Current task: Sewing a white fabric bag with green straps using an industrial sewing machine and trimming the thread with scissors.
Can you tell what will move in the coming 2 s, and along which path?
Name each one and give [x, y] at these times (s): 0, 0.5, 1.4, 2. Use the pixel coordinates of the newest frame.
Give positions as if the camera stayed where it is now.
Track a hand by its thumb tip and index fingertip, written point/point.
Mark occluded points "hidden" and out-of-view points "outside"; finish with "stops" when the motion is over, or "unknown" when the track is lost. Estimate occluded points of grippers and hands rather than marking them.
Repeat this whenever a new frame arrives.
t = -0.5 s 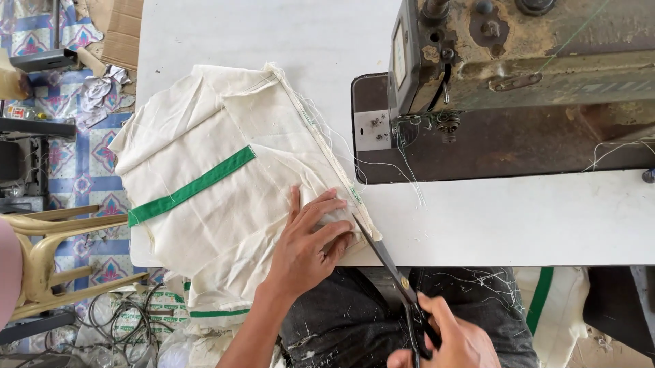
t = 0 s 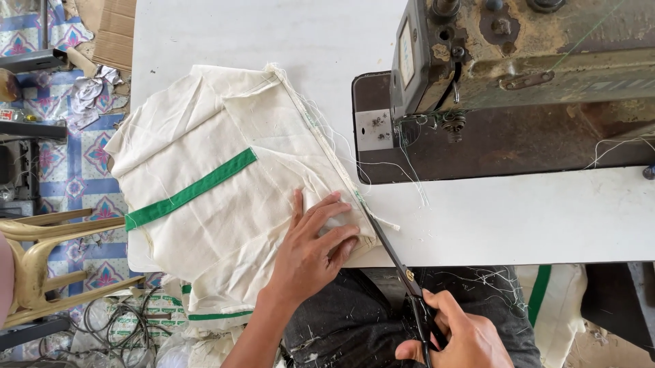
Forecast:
white fabric bag with green straps: [235, 185] [252, 194] [220, 157] [243, 159]
black-handled scissors: [411, 282] [407, 274] [551, 215] [578, 185]
left hand: [355, 238]/[357, 236] [372, 260]/[371, 254] [297, 164]/[254, 145] [168, 194]/[124, 177]
right hand: [396, 342]/[420, 299] [397, 329]/[418, 292] [562, 280]/[557, 244] [422, 230]/[439, 161]

